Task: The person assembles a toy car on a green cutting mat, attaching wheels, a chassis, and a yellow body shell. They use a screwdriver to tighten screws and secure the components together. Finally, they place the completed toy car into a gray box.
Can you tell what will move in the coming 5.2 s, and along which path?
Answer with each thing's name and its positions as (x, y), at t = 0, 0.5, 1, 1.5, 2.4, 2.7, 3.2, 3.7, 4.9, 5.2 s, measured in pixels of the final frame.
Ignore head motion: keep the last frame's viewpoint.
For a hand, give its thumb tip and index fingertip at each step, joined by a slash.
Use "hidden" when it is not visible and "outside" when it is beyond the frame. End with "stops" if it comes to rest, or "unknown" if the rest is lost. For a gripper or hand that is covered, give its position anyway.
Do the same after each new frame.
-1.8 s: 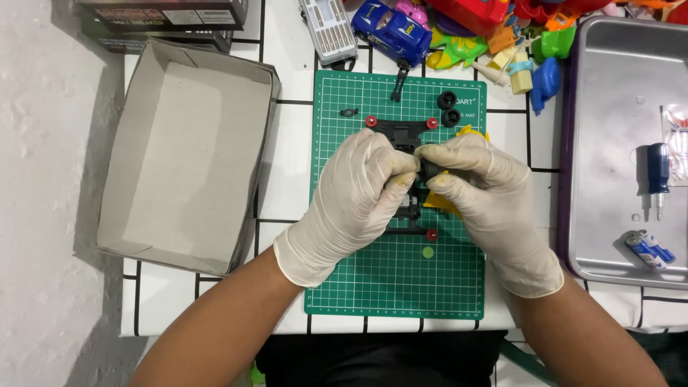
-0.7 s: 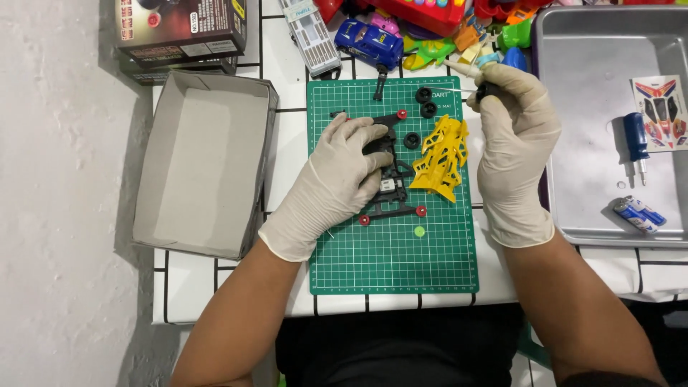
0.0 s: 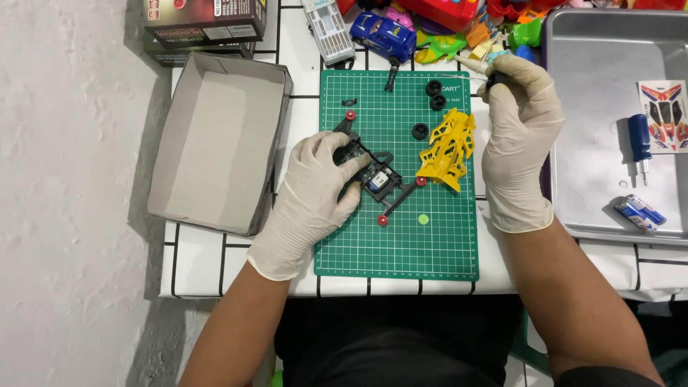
black wheel with metal axle: (495, 81) (498, 80) (462, 168) (418, 232) (404, 227) (394, 223) (391, 208) stops
small light green gear: (424, 218) (424, 218) (424, 218) (424, 218) hidden hidden hidden hidden (397, 159) (391, 159)
left hand: (353, 185)/(363, 155) (357, 205)/(355, 170) (370, 201)/(355, 167) (373, 198)/(379, 148) (375, 201)/(379, 149) (375, 201)/(380, 148) (376, 202)/(381, 149) (376, 203)/(381, 151) (391, 159)/(392, 161) (385, 157)/(382, 164)
right hand: (496, 88)/(500, 62) (501, 83)/(503, 63) (458, 181)/(461, 151) (413, 236)/(423, 222) (399, 233)/(409, 221) (396, 225)/(399, 217) (397, 211)/(398, 204) (408, 218)/(408, 202) (411, 192)/(418, 169) (394, 215)/(403, 195)

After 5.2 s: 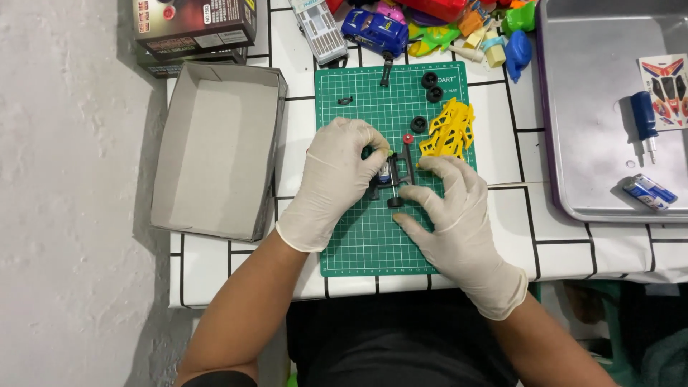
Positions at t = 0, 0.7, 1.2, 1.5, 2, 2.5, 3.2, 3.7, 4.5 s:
black wheel with metal axle: (394, 202) (397, 203) (397, 203) (397, 204) (398, 203) (399, 203) (399, 202) (399, 203) (411, 201)
right hand: (397, 210)/(404, 190) (398, 205)/(404, 194) (399, 205)/(405, 195) (401, 205)/(405, 195) (401, 206)/(405, 195) (403, 206)/(409, 196) (403, 206)/(409, 196) (404, 206)/(408, 196) (415, 202)/(416, 191)

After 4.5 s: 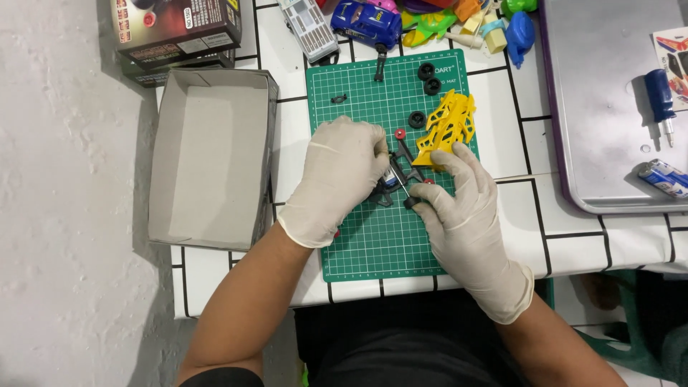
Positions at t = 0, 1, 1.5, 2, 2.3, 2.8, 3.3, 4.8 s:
black toy car chassis with red rollers: (371, 185) (371, 186) (369, 186) (364, 183) (370, 161) (363, 142) (370, 142) (386, 148)
black wheel with metal axle: (412, 201) (410, 203) (408, 202) (417, 177) (421, 133) (405, 103) (411, 104) (420, 106)
small light green gear: hidden hidden hidden (370, 145) (359, 117) (345, 104) (354, 109) (362, 119)
left hand: (379, 156)/(376, 169) (379, 157)/(380, 168) (380, 159)/(380, 167) (364, 150)/(363, 133) (365, 125)/(366, 101) (340, 102)/(348, 84) (351, 107)/(353, 93) (367, 118)/(371, 99)
right hand: (417, 202)/(417, 191) (415, 202)/(414, 193) (413, 202)/(413, 191) (422, 180)/(419, 166) (425, 134)/(416, 108) (390, 106)/(390, 78) (402, 116)/(407, 83) (407, 112)/(408, 87)

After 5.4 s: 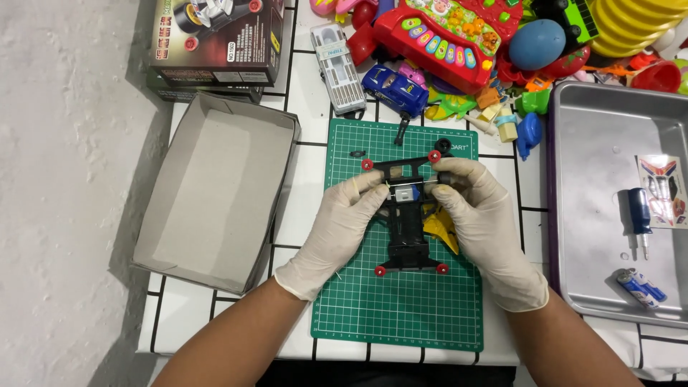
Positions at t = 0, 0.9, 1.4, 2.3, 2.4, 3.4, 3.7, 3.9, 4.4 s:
left hand: (396, 184)/(400, 166) (395, 189)/(403, 174) (389, 188)/(393, 171) (387, 192)/(390, 176) (388, 194)/(389, 177) (392, 192)/(394, 173) (391, 191)/(397, 171) (392, 191)/(398, 169) (397, 191)/(403, 165)
right hand: (433, 184)/(435, 163) (424, 190)/(424, 170) (435, 195)/(433, 170) (432, 201)/(429, 179) (434, 200)/(430, 183) (430, 201)/(426, 182) (430, 203)/(425, 183) (433, 191)/(426, 174) (438, 190)/(434, 173)

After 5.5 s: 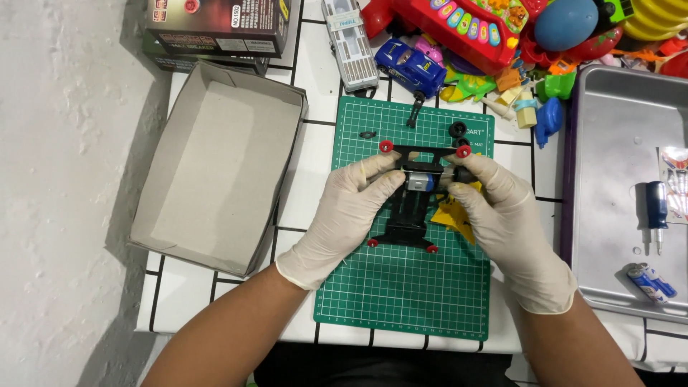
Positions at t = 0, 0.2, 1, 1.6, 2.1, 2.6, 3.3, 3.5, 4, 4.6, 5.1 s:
black toy car chassis with red rollers: (413, 198) (416, 201) (418, 203) (429, 199) (426, 187) (352, 132) (377, 151) (379, 157) (381, 157) (384, 163) (379, 160)
black wheel with metal axle: (462, 174) (465, 176) (455, 176) (464, 181) (481, 184) (396, 171) (372, 195) (364, 197) (366, 200) hidden hidden
small light green gear: (405, 174) (409, 178) (411, 177) (426, 170) (456, 148) (398, 125) (409, 175) (408, 186) (409, 192) (409, 200) (404, 195)
black toy wheel: hidden hidden hidden hidden hidden (445, 177) (445, 177) (443, 176) (440, 189) (430, 191) (430, 207)
left hand: (408, 173)/(415, 153) (408, 177)/(413, 159) (413, 175)/(416, 158) (400, 172)/(420, 138) (445, 220)/(420, 134) (351, 146)/(362, 175) (356, 140)/(393, 126) (338, 144)/(409, 139) (359, 146)/(411, 154) (397, 172)/(421, 168) (387, 164)/(412, 162)
right hand: (447, 185)/(447, 158) (450, 185)/(444, 163) (441, 190)/(443, 161) (455, 181)/(456, 154) (455, 193)/(456, 165) (417, 232)/(395, 184) (438, 183)/(444, 161) (434, 187)/(441, 165) (431, 198)/(430, 160) (435, 200)/(436, 161) (424, 208)/(414, 191)

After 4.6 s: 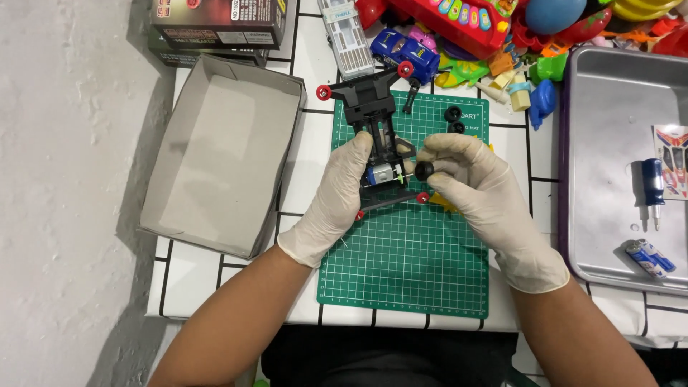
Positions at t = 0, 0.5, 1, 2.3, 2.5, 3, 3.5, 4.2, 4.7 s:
black toy wheel: (424, 170) (423, 183) (419, 187) (423, 171) (423, 172) (423, 177) stops
left hand: (389, 147)/(413, 146) (380, 142)/(405, 141) (380, 137)/(404, 138) (381, 138)/(406, 136) (380, 138)/(403, 138) (389, 149)/(404, 140) (392, 150)/(406, 137) (400, 152)/(414, 145) (399, 151)/(411, 141)
right hand: (430, 180)/(429, 142) (419, 188)/(408, 170) (418, 188)/(403, 170) (428, 172)/(423, 150) (429, 175)/(424, 152) (426, 177)/(419, 155) (423, 182)/(419, 161) (421, 183)/(417, 166) (419, 184)/(416, 167)

